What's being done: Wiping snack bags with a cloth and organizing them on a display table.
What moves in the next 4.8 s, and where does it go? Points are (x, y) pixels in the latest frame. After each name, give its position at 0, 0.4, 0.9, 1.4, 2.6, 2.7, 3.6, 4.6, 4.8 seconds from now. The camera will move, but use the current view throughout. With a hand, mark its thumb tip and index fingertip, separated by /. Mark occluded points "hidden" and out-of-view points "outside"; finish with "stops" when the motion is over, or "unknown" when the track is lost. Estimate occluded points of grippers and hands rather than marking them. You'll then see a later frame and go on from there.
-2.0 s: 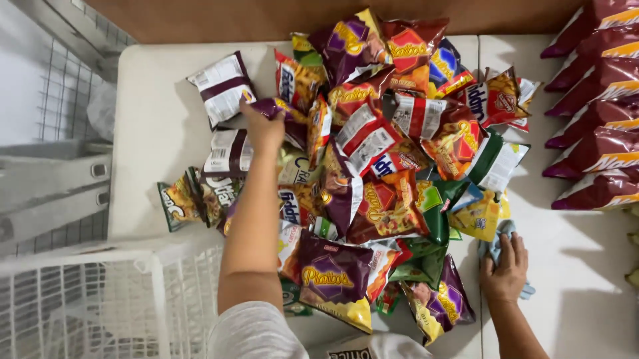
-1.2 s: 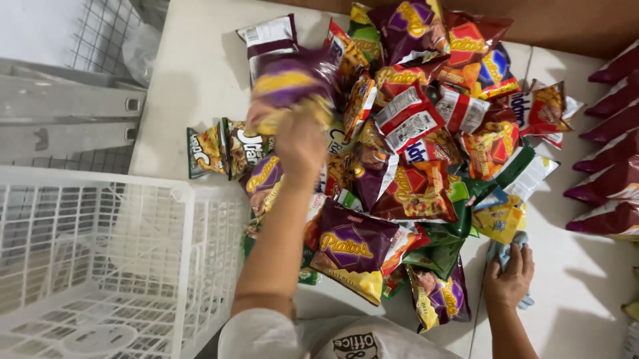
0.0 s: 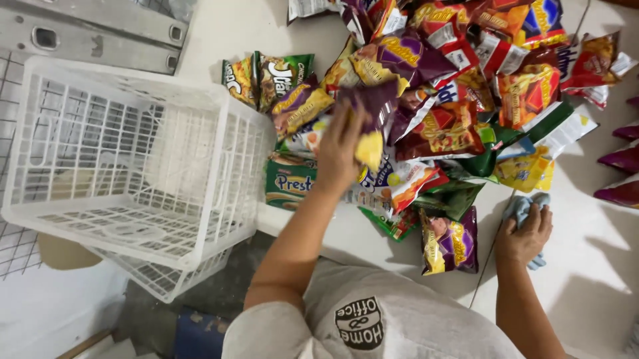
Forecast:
light blue cloth: (525, 217) (525, 218) (528, 224) (525, 227) (534, 229) (535, 226) (537, 226) (541, 225) (544, 224)
blue Piattos bag: (542, 20) (542, 20) (542, 20) (542, 20) (542, 20) (542, 20) (542, 20) (542, 20) (560, 10)
purple Piattos bag: (367, 120) (345, 56) (332, 23) stops
brown Piattos bag: (441, 130) (441, 130) (441, 130) (366, 77) (410, 105) stops
red Piattos bag: (496, 14) (496, 14) (496, 14) (496, 14) (496, 14) (496, 14) outside (514, 33) (509, 22)
left hand: (361, 130)/(359, 104) (335, 95)/(307, 63) (435, 180)/(441, 108) (362, 98)/(347, 85) (432, 73)/(431, 75) (480, 21)/(517, 11) (493, 7)/outside (544, 12)/(541, 5) (578, 25)/(571, 5)
right hand: (513, 222)/(534, 205) (513, 225)/(534, 207) (513, 226)/(538, 209) (507, 227)/(535, 212) (512, 228)/(545, 214) (515, 232)/(543, 215) (521, 232)/(549, 215) (520, 226)/(553, 212) (522, 225)/(556, 211)

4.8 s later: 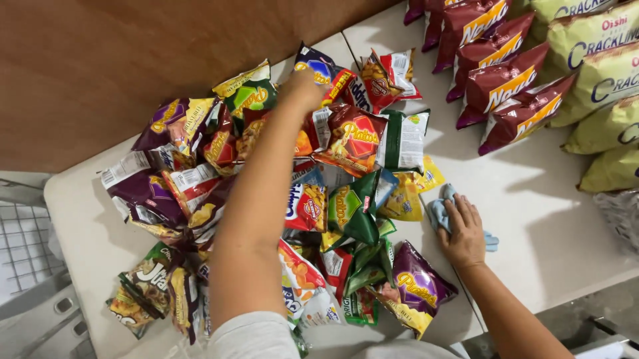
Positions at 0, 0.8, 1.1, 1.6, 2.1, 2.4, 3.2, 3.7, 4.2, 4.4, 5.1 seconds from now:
light blue cloth: (449, 213) (451, 208) (502, 190) (465, 275) (479, 300) (541, 282) (532, 224) (528, 196) (509, 206) (494, 227) (479, 226)
blue Piattos bag: (319, 72) (311, 51) (402, 167) (442, 283) (431, 287) (493, 273) (544, 185) (546, 134) (534, 139) stops
left hand: (325, 88)/(312, 78) (299, 73)/(297, 66) (397, 200)/(394, 181) (446, 302)/(444, 304) (420, 311)/(417, 324) (450, 284)/(439, 298) (551, 198)/(470, 151) (511, 136)/(506, 121) (412, 122)/(407, 106) (320, 131)/(292, 112) (263, 98)/(249, 78)
right hand: (438, 225)/(445, 199) (444, 222)/(447, 197) (513, 189)/(516, 178) (455, 283)/(451, 267) (466, 332)/(460, 324) (555, 244)/(514, 219) (547, 193)/(533, 187) (535, 159)/(536, 151) (518, 182)/(529, 172) (474, 232)/(481, 209) (455, 237)/(461, 211)

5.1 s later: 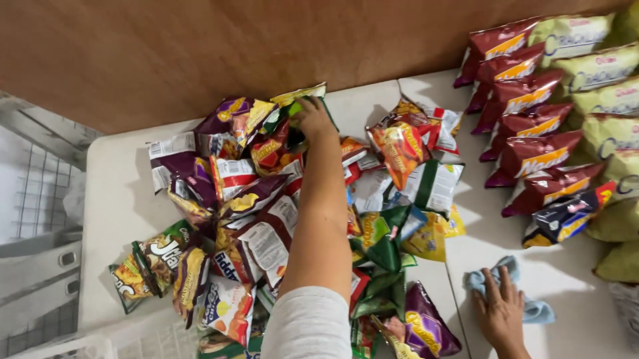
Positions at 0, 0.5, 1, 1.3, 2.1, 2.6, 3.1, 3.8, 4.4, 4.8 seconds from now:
light blue cloth: (499, 287) (497, 278) (503, 246) (534, 277) (523, 280) (558, 256) (577, 270) (541, 284) (512, 269) (485, 274)
blue Piattos bag: (567, 216) (567, 216) (567, 216) (567, 216) (567, 216) (567, 216) (567, 216) (567, 216) (553, 201) (570, 199)
green Piattos bag: (300, 108) (326, 84) (483, 208) (539, 319) (556, 358) (558, 342) (565, 290) (586, 245) (566, 234) (589, 230)
left hand: (318, 114)/(312, 94) (315, 92)/(309, 76) (444, 239)/(452, 194) (508, 313)/(496, 269) (495, 319)/(495, 310) (509, 300)/(503, 300) (546, 264)/(546, 264) (547, 207)/(527, 209) (522, 210)/(509, 194) (371, 195)/(363, 182)
right hand: (472, 293)/(483, 268) (471, 283)/(481, 261) (497, 259)/(532, 230) (527, 259)/(518, 242) (541, 262)/(524, 257) (543, 273)/(560, 245) (570, 277)/(568, 263) (569, 260)/(576, 252) (534, 242)/(547, 245) (472, 289)/(483, 274)

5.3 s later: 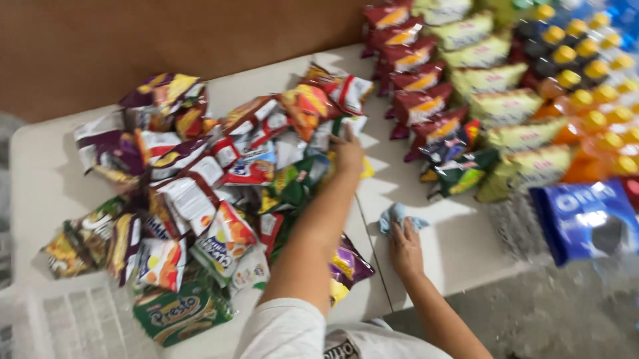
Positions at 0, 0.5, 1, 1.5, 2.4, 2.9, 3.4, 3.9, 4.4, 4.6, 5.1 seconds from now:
light blue cloth: (400, 219) (370, 168) (354, 186) (407, 190) (474, 256) (460, 228) (441, 225) (374, 219) (336, 223) (338, 228) (358, 235)
green Piattos bag: (339, 133) (357, 147) (350, 210) (389, 232) (459, 197) (466, 194) (459, 198) stops
purple Piattos bag: (136, 188) (136, 188) (136, 188) (136, 188) hidden hidden hidden (101, 184) (109, 190) stops
left hand: (355, 140)/(346, 127) (347, 191)/(352, 165) (352, 228)/(356, 206) (382, 262)/(364, 202) (458, 213)/(433, 198) (445, 218)/(432, 206) (424, 225)/(422, 205) (130, 194)/(116, 191) (84, 212)/(82, 218) (80, 185)/(58, 183) (160, 92)/(158, 88)
right hand: (390, 238)/(391, 223) (375, 192)/(376, 169) (367, 201)/(361, 180) (405, 196)/(405, 186) (486, 235)/(479, 239) (466, 216)/(460, 217) (459, 210)/(447, 208) (384, 221)/(382, 212) (346, 224)/(345, 218) (347, 228)/(347, 222) (371, 232)/(372, 228)

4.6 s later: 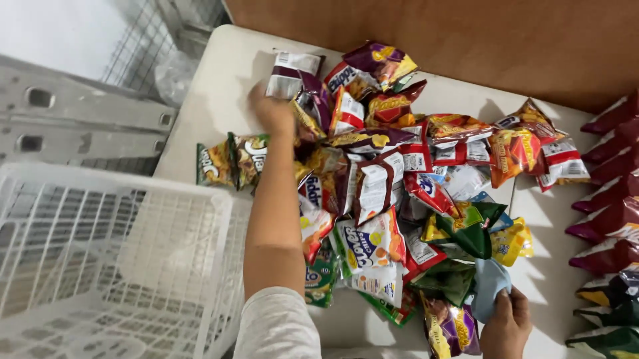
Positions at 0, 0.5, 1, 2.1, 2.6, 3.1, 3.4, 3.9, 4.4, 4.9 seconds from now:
light blue cloth: (489, 287) (495, 303) (483, 322) outside (604, 342) outside (613, 335) outside outside outside
blue Piattos bag: (609, 289) (609, 289) (609, 289) (609, 289) (609, 289) (609, 289) (609, 289) (609, 289) (609, 289) outside
green Piattos bag: (408, 76) (408, 76) (379, 69) (573, 251) outside outside outside outside outside outside
purple Piattos bag: (381, 63) (398, 43) (354, 50) stops
left hand: (281, 100)/(265, 88) (397, 51)/(396, 46) (408, 80)/(413, 69) (544, 281)/(542, 281) outside/(551, 304) (600, 351)/(596, 342) (614, 333)/(604, 325) outside/(637, 337) outside (615, 280)/(623, 272)
right hand: (505, 297)/(503, 288) (518, 312)/(518, 307) (511, 338)/(507, 333) (560, 276)/(573, 241) (591, 337)/(600, 324) outside outside outside outside (589, 357)/outside

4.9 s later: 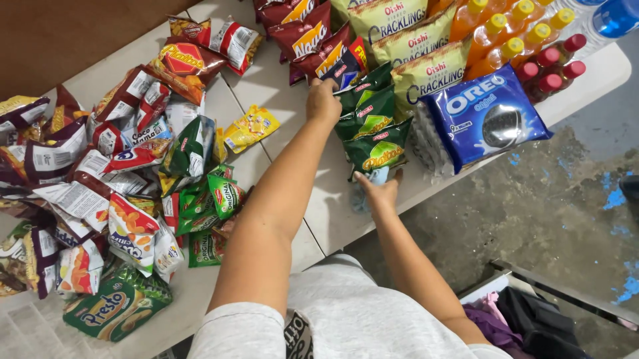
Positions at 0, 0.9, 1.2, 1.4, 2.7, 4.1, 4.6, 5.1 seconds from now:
light blue cloth: (367, 187) (352, 206) (270, 193) (209, 210) (114, 276) (184, 219) (162, 223) (187, 216)
blue Piattos bag: (344, 70) (336, 111) stops
brown Piattos bag: (78, 202) (78, 202) (78, 202) (78, 202) (78, 202) (62, 241) (53, 223) (53, 223)
green-edged Clover Chips bag: (132, 231) (132, 231) (132, 231) (129, 261) (135, 272) stops
red-edged Clover Chips bag: (79, 268) (79, 268) (79, 268) (79, 268) (22, 247) outside stops
left hand: (338, 98)/(337, 87) (267, 212)/(254, 199) (196, 266)/(156, 255) (203, 270)/(163, 258) (69, 271)/(51, 273) (50, 262)/(46, 243) (78, 207)/(72, 196) (75, 189)/(74, 182)
right hand: (354, 171)/(391, 172) (342, 204)/(352, 200) (262, 198)/(270, 185) (203, 219)/(209, 200) (134, 274)/(106, 259) (201, 226)/(180, 207) (177, 230)/(156, 211) (205, 226)/(187, 206)

